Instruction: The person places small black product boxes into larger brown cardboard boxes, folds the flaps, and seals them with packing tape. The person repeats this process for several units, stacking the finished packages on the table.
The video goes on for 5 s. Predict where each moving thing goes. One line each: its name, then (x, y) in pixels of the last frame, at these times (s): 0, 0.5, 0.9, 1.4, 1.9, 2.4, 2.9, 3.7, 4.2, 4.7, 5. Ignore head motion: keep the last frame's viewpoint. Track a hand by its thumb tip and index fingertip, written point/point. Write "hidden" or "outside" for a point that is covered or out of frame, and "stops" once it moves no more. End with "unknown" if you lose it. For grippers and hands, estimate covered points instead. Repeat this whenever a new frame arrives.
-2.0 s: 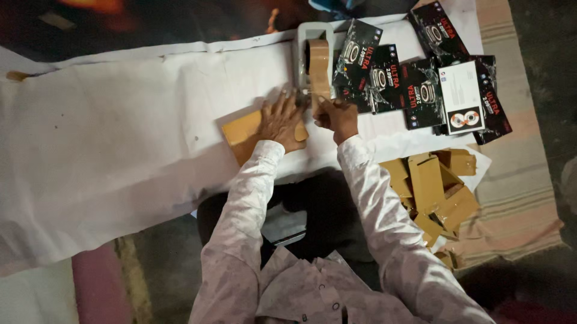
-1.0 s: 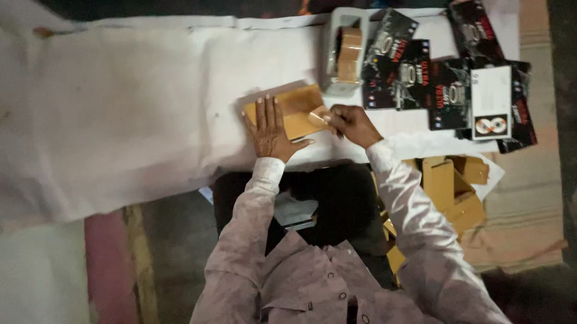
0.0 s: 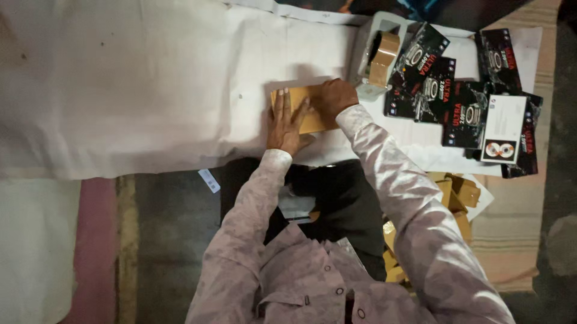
brown cardboard box: (307, 110) (309, 108) (311, 107) (319, 112) (325, 114) (333, 130) (334, 140) (330, 132) (331, 132) (327, 125) (326, 123)
left hand: (314, 140)/(307, 97) (300, 125)/(290, 95) (309, 133)/(292, 95) (316, 145)/(294, 94) (303, 149)/(296, 137) (342, 113)/(346, 99) (321, 126)/(315, 113) (333, 152)/(319, 105) (319, 158)/(320, 105) (317, 152)/(320, 98) (317, 149)/(318, 99)
right hand: (319, 104)/(331, 96) (289, 137)/(305, 101) (301, 141)/(315, 103) (301, 110)/(327, 84) (302, 106)/(332, 83) (307, 133)/(316, 111) (320, 137)/(339, 116) (314, 115)/(318, 112) (322, 113)/(333, 108) (323, 130)/(345, 105) (314, 147)/(326, 104)

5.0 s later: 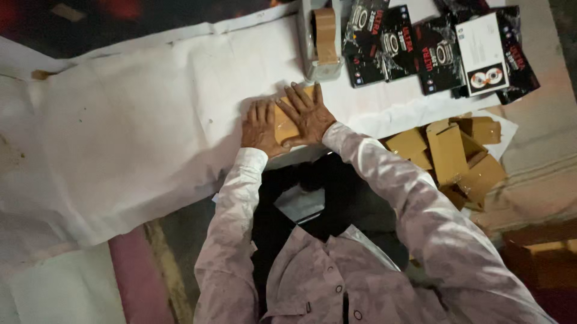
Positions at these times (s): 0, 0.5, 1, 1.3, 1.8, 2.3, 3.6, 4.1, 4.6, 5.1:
brown cardboard box: (288, 118) (285, 124) (284, 123) (282, 115) (272, 117) (276, 116) (272, 111) (260, 111) (269, 104) (277, 113)
left hand: (290, 145)/(271, 99) (300, 148)/(282, 97) (288, 138)/(269, 98) (278, 126)/(267, 93) (285, 141)/(260, 114) (278, 143)/(229, 109) (279, 140)/(232, 110) (271, 136)/(250, 133) (253, 124)/(251, 130) (237, 117)/(238, 124)
right hand: (285, 145)/(282, 100) (304, 143)/(291, 94) (305, 130)/(294, 94) (298, 120)/(287, 88) (302, 144)/(294, 115) (236, 116)/(238, 88) (296, 109)/(309, 90) (261, 86)/(265, 65) (322, 111)/(333, 97) (294, 103)/(314, 82)

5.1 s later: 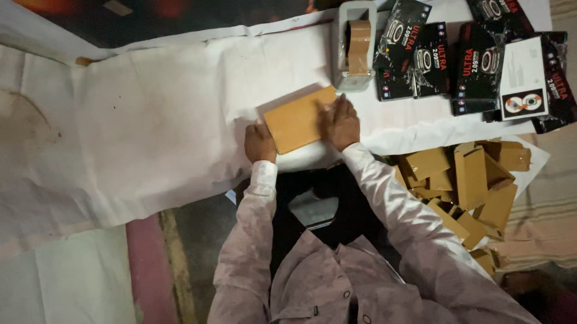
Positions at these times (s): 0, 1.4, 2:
brown cardboard box: (302, 119) (297, 128) (304, 133)
left hand: (261, 120)/(260, 126) (286, 116)/(269, 108) (284, 121)/(273, 112)
right hand: (321, 111)/(343, 92) (299, 107)/(316, 96) (326, 134)/(334, 132)

